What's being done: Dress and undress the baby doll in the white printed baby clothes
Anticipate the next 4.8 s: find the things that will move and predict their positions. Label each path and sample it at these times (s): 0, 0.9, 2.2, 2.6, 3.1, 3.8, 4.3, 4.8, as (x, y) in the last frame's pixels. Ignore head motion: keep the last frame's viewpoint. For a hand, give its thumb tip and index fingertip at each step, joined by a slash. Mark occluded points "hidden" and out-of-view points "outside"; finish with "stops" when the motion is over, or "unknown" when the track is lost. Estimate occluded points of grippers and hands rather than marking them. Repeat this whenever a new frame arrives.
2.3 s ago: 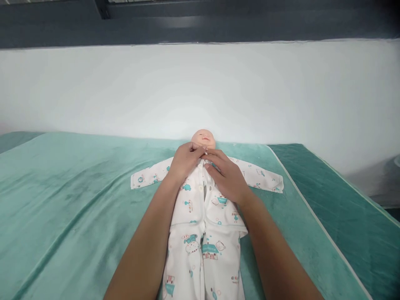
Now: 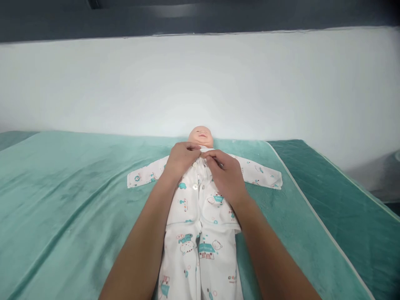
left hand: (201, 155)/(202, 152) (201, 155)/(198, 158) (202, 150)/(203, 151) (201, 148)/(205, 147) (196, 149)/(206, 148) (190, 152)/(198, 147) (199, 168)/(199, 170) (200, 164)/(198, 167)
right hand: (210, 159)/(201, 160) (208, 160)/(200, 162) (209, 160)/(202, 157) (207, 160)/(199, 154) (221, 150)/(215, 150) (215, 154)/(214, 163) (205, 174)/(208, 178) (203, 164)/(206, 168)

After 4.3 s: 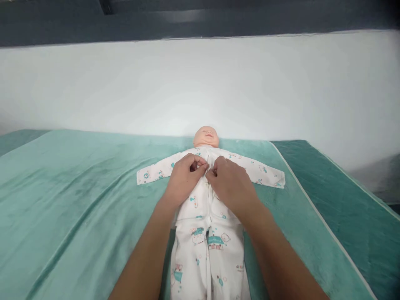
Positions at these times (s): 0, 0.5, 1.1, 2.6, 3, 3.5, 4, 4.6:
left hand: (207, 166)/(207, 168) (209, 161)/(206, 165) (206, 161)/(206, 164) (208, 167)/(205, 166) (205, 169)/(204, 175) (209, 191)/(204, 193) (210, 183)/(203, 184) (208, 180)/(203, 181)
right hand: (212, 171)/(215, 176) (212, 162)/(214, 166) (208, 166)/(210, 165) (208, 175)/(207, 164) (206, 193)/(218, 190) (214, 191)/(230, 194) (205, 177)/(215, 189) (203, 175)/(212, 192)

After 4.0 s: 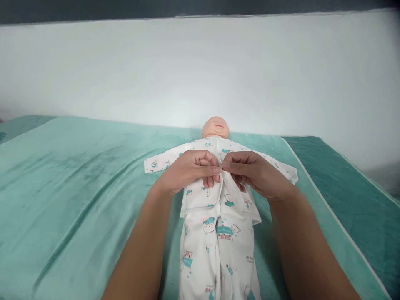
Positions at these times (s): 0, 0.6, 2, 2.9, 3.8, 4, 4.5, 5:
white printed baby shirt: (219, 179) (219, 180) (218, 180) (219, 179) (217, 171) (217, 171) (217, 172) (224, 190)
left hand: (226, 170)/(217, 172) (222, 168)/(216, 169) (213, 176)/(214, 169) (198, 150)/(195, 149) (150, 171)/(153, 157) (145, 167)/(151, 155) (145, 172)/(149, 157) (185, 224)/(188, 205)
right hand: (220, 164)/(229, 177) (218, 162)/(226, 181) (219, 160)/(226, 173) (235, 149)/(233, 151) (290, 178)/(291, 172) (294, 177)/(293, 170) (300, 179)/(303, 172) (261, 234)/(256, 213)

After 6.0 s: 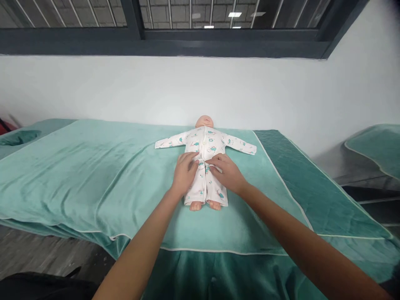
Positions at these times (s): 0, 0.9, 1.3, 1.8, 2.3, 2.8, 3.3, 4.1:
left hand: (198, 161)/(200, 154) (185, 198)/(189, 191) (191, 199)/(192, 201) (195, 214)/(193, 200) (197, 206)/(193, 202) (200, 209)/(200, 202) (216, 210)/(214, 197) (214, 204)/(214, 200)
right hand: (213, 167)/(205, 164) (218, 203)/(215, 195) (207, 200)/(203, 201) (210, 208)/(206, 211) (210, 208)/(206, 210) (221, 211)/(214, 201) (221, 203)/(222, 202) (220, 207)/(223, 209)

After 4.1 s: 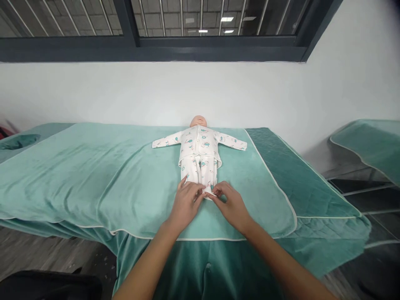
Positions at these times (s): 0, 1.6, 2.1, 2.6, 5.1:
white printed baby shirt: (199, 144) (199, 144) (198, 141) (197, 138) (202, 136)
baby doll: (199, 154) (199, 154) (198, 154) (198, 150) (198, 146)
left hand: (205, 193)/(205, 190) (174, 176)/(175, 176) (185, 146)/(189, 146) (187, 143)/(188, 141) (153, 162)/(149, 148)
right hand: (210, 195)/(213, 197) (228, 167)/(228, 162) (212, 146)/(209, 146) (212, 142)/(207, 140) (190, 188)/(178, 163)

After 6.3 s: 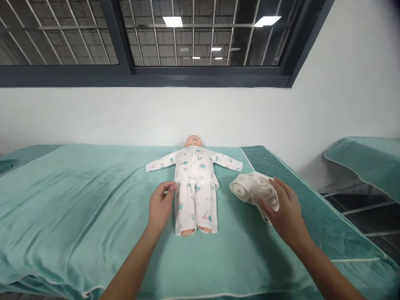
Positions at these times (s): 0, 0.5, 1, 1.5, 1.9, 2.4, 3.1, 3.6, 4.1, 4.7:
left hand: (174, 186)/(176, 185) (192, 146)/(195, 144) (191, 147)/(193, 145) (190, 148)/(196, 146) (191, 150)/(197, 147) (191, 148)/(195, 147) (190, 149)/(194, 148) (191, 154)/(194, 153) stops
right hand: (259, 197)/(267, 180) (198, 148)/(197, 145) (196, 149)/(194, 146) (197, 150)/(194, 146) (197, 151)/(193, 145) (196, 151)/(193, 144) (199, 149)/(197, 144) (198, 158)/(195, 152) (198, 157)/(193, 155) (198, 159)/(191, 156)

